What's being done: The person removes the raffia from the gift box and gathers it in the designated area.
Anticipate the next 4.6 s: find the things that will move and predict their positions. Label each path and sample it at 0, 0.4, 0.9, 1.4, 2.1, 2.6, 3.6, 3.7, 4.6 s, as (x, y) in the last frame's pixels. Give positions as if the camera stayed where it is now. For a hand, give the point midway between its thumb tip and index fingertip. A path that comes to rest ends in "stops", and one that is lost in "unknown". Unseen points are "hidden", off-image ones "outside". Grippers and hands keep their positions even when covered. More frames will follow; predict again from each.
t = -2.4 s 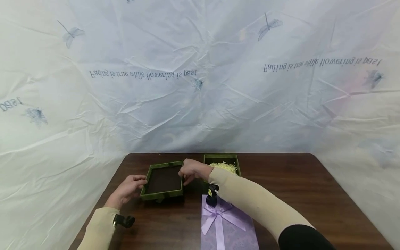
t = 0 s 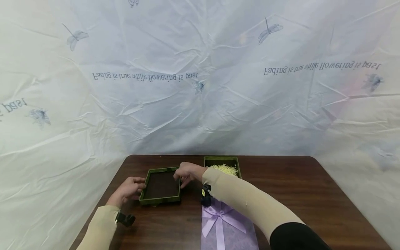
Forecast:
left hand: (145, 185) (144, 186) (144, 186) (144, 187) (144, 188) (143, 185) (159, 174) (163, 173) (183, 170)
right hand: (176, 176) (175, 176) (174, 178) (172, 180) (171, 181) (174, 177) (188, 165) (192, 163) (210, 167)

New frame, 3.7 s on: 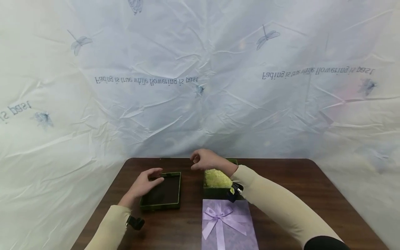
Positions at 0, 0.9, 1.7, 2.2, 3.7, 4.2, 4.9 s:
left hand: (163, 176) (183, 173) (196, 173) (199, 173) (205, 177) (206, 178) unknown
right hand: (192, 166) (210, 169) (213, 174) (213, 180) (215, 183) stops

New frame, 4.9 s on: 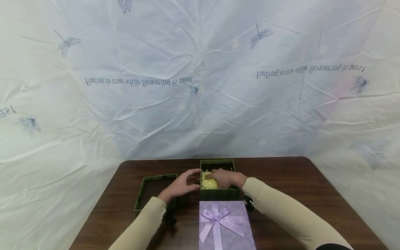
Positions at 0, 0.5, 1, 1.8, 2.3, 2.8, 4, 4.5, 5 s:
yellow raffia bundle: (211, 182) (210, 182) (210, 182) (210, 181) (211, 179) (212, 177) (216, 172) (218, 170) (223, 167)
right hand: (212, 185) (213, 187) (212, 187) (213, 183) (214, 179) (216, 175) (220, 167) (224, 163) (229, 159)

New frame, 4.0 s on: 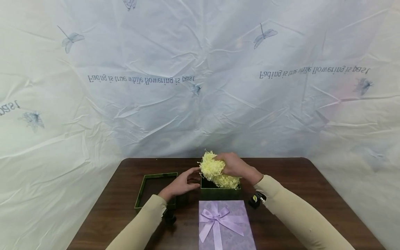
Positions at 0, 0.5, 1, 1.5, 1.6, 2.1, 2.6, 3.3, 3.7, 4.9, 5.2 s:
yellow raffia bundle: (217, 172) (220, 169) (226, 167) (234, 165) (235, 165) (244, 165) (253, 166) (264, 170) (269, 172) (274, 180) (274, 181)
right hand: (221, 166) (225, 163) (231, 159) (239, 158) (241, 157) (250, 157) (259, 159) (270, 161) (274, 164) (276, 173) (277, 174)

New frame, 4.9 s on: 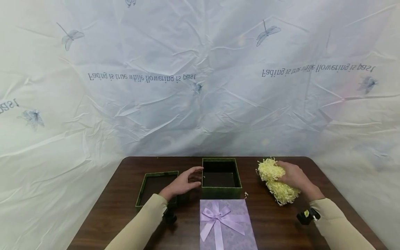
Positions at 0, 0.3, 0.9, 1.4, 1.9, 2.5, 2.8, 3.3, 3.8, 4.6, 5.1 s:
yellow raffia bundle: (277, 181) (277, 181) (278, 184) (278, 186) (278, 187) (277, 188) (277, 188) (283, 189) stops
left hand: (203, 177) (203, 177) (203, 177) (203, 177) (203, 177) (203, 177) (202, 178) (201, 180) (198, 183) (196, 191) (196, 201)
right hand: (279, 173) (279, 175) (280, 179) (280, 181) (280, 182) (277, 182) (276, 183) (275, 181) (275, 176) (268, 179) (263, 189)

